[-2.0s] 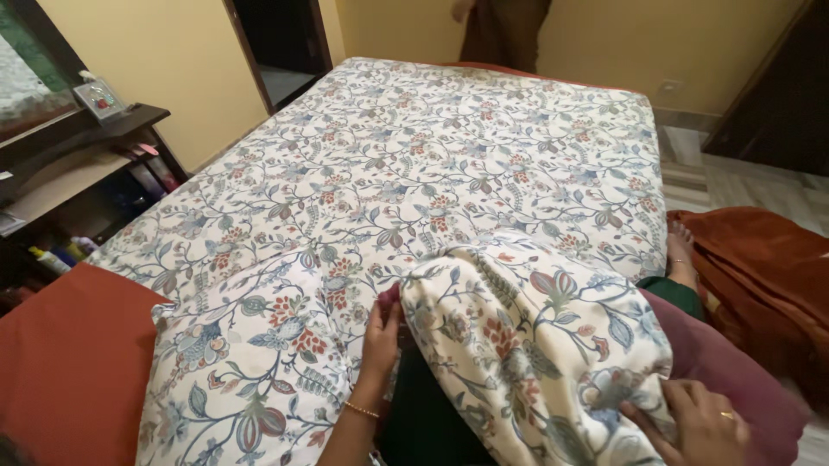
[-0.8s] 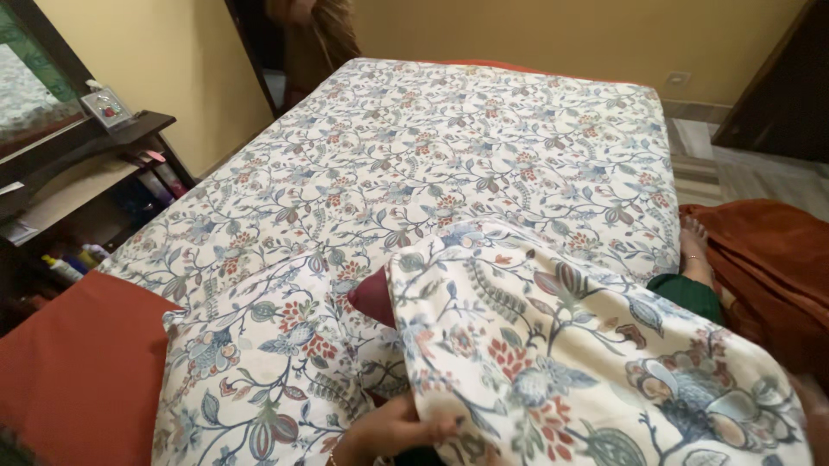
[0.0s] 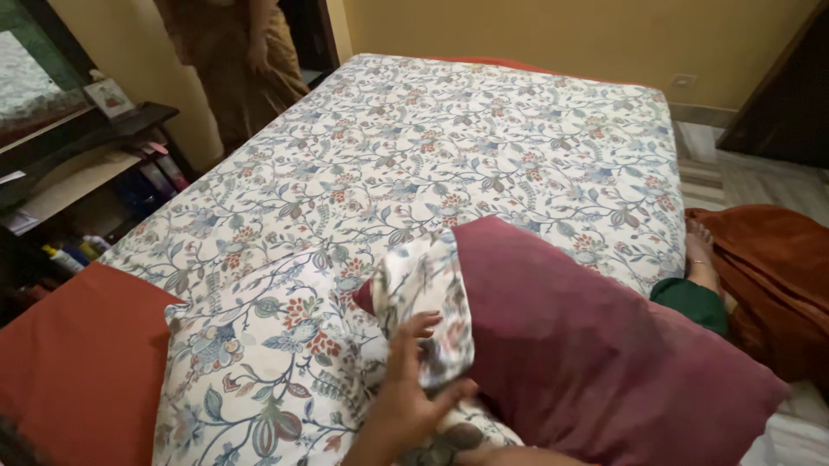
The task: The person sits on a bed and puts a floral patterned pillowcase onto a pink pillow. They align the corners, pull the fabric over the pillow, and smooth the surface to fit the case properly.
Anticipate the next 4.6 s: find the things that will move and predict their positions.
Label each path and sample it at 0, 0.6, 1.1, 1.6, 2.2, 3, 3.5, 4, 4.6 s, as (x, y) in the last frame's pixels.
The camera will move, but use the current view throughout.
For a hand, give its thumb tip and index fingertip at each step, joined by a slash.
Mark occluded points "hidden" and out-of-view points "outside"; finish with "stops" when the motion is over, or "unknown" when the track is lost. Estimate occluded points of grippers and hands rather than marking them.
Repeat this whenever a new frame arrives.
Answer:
floral pillowcase: (425, 330) (372, 360) (405, 396) (378, 321) (397, 329) (513, 337) (513, 330) (526, 326) (527, 327)
left hand: (472, 389)/(430, 320) (273, 312)/(279, 303) (405, 367)/(387, 345) (318, 297)/(329, 276) (346, 287)/(362, 268) (413, 236)/(392, 212) (560, 433)/(552, 384) (533, 398)/(528, 391) (541, 430)/(536, 422)
right hand: outside/(478, 457) outside/(541, 445) (496, 465)/(505, 456) (582, 389)/(581, 394) (501, 409)/(493, 365) (701, 344)/(712, 347) (677, 420)/(674, 361) (699, 383)/(684, 344) (576, 383)/(556, 335)

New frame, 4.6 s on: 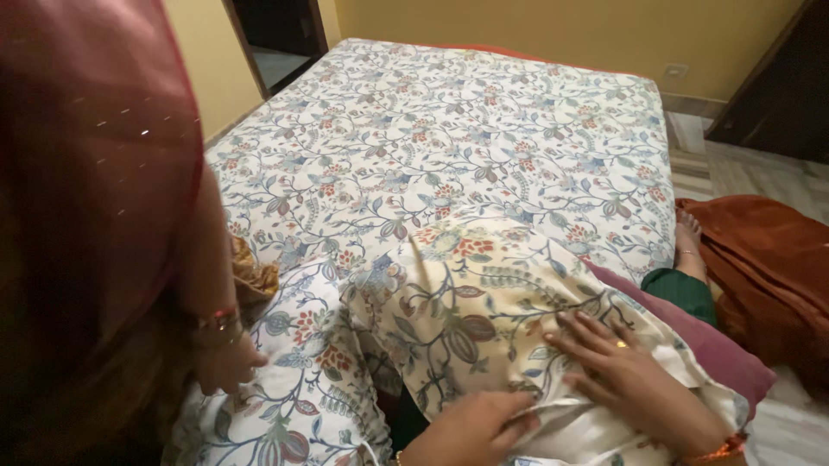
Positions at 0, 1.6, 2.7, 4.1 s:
floral pillowcase: (518, 324) (500, 315) (481, 339) (462, 285)
mauve pink pillow: (700, 343) (721, 367) (641, 325) (559, 391)
left hand: (530, 426)/(525, 418) (565, 409)/(584, 373) (456, 332)/(449, 311) (452, 308)/(463, 307)
right hand: (566, 379)/(546, 332) (570, 256)/(568, 252) (681, 307)/(687, 308) (520, 285)/(521, 283)

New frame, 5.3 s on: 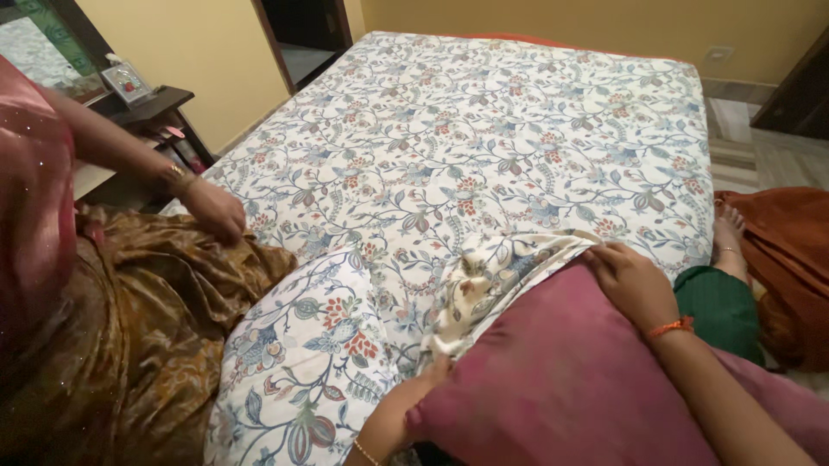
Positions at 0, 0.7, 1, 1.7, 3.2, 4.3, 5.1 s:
floral pillowcase: (486, 285) (478, 297) (482, 299) (486, 310) (483, 294) (482, 302) (492, 308)
mauve pink pillow: (589, 382) (633, 375) (656, 384) (661, 379) (631, 404) (635, 401) (642, 393)
left hand: (445, 396)/(439, 374) (455, 424)/(457, 411) (445, 402)/(446, 374) (515, 426)/(530, 346) (536, 334)/(535, 306) (539, 334)/(529, 337) (594, 371)/(588, 366)
right hand: (587, 258)/(589, 253) (474, 439)/(442, 401) (492, 429)/(454, 399) (510, 379)/(504, 363) (534, 315)/(519, 293) (578, 289)/(569, 281) (584, 259)/(580, 250)

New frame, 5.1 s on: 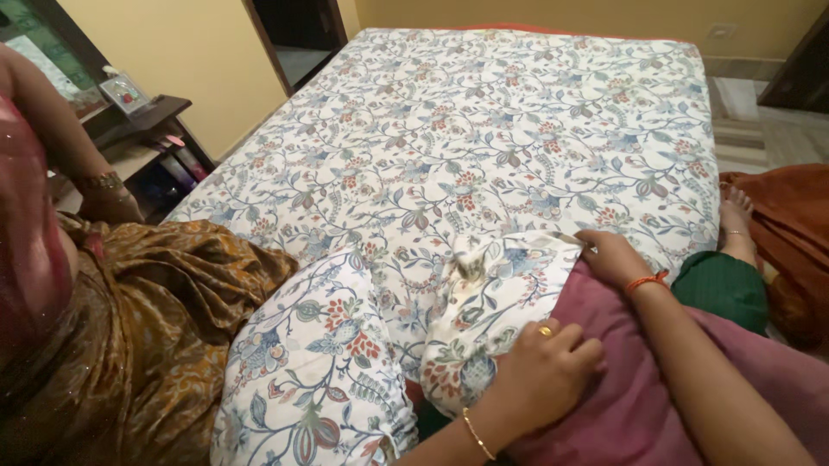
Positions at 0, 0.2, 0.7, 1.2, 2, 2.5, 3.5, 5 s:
floral pillowcase: (490, 300) (490, 298) (480, 296) (490, 291) (489, 290) (493, 287) (473, 300) (466, 292)
mauve pink pillow: (641, 382) (634, 388) (638, 389) (638, 398) (638, 398) (638, 398) (661, 419) (630, 395)
left hand: (592, 361)/(585, 356) (586, 350)/(569, 346) (568, 350)/(556, 319) (548, 345)/(541, 321) (539, 349)/(529, 328) (537, 340)/(524, 330) (574, 332)/(561, 317) (558, 274)/(563, 269)
right hand: (582, 247)/(578, 238) (601, 265)/(599, 261) (573, 284)/(554, 272) (580, 300)/(571, 295) (573, 341)/(548, 324) (592, 282)/(587, 273) (543, 279)/(530, 254) (568, 278)/(568, 273)

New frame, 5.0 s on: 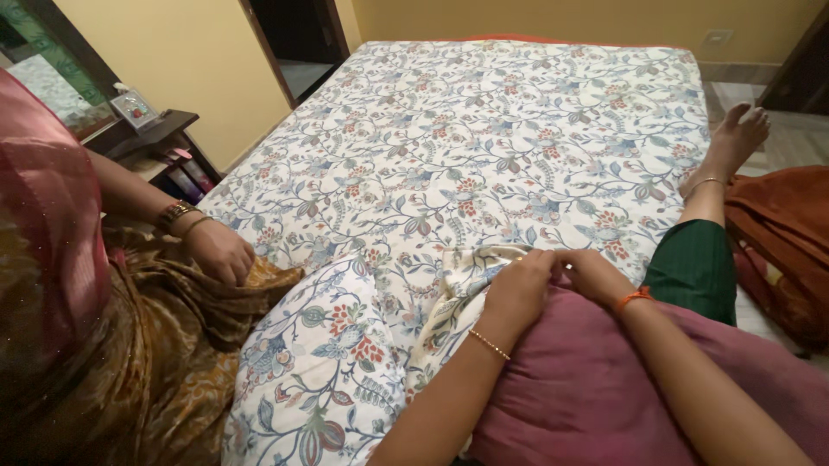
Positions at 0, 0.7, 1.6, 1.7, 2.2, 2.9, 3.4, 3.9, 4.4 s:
floral pillowcase: (460, 295) (457, 302) (456, 296) (456, 296) (453, 297) (456, 298) (460, 290) (453, 272) (455, 286)
left hand: (546, 274)/(551, 269) (548, 279)/(539, 259) (551, 283)/(539, 264) (553, 283)/(539, 265) (545, 282)/(535, 265) (546, 298)/(536, 276) (540, 319)/(527, 294) (532, 308)/(515, 272) (481, 325)/(462, 310)
right hand: (559, 279)/(559, 274) (571, 275)/(562, 258) (576, 272)/(570, 268) (575, 272)/(569, 267) (558, 281)/(544, 262) (553, 271)/(549, 257) (559, 271)/(549, 254) (553, 224)/(550, 219) (528, 267)/(512, 251)

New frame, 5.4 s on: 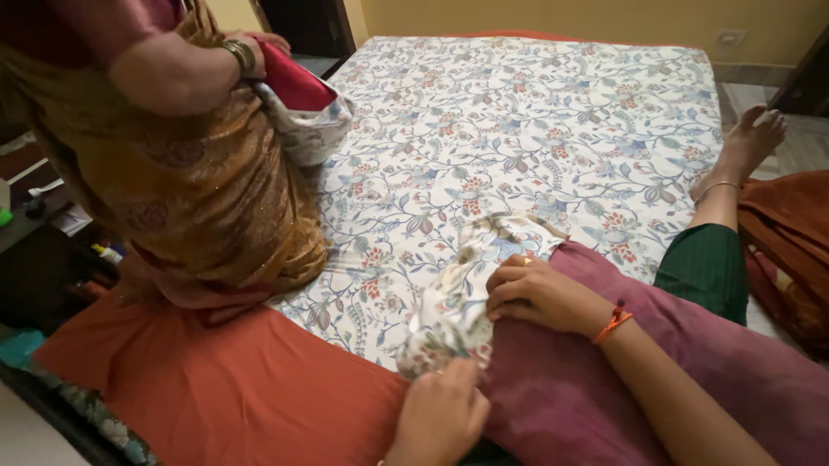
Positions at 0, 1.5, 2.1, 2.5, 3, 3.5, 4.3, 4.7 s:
floral pillowcase: (466, 291) (476, 279) (501, 267) (490, 271) (488, 282) (483, 277) (493, 292) (483, 299)
left hand: (479, 391)/(469, 384) (453, 347)/(435, 354) (477, 349)/(466, 346) (471, 346)/(462, 340) (479, 361)/(470, 353) (481, 365)/(469, 353) (449, 342)/(447, 381) (468, 357)/(455, 387)
right hand: (497, 321)/(492, 315) (499, 335)/(489, 328) (577, 260)/(574, 259) (537, 295)/(529, 284) (534, 308)/(530, 294) (498, 354)/(483, 307) (533, 359)/(515, 367) (541, 290)/(536, 280)

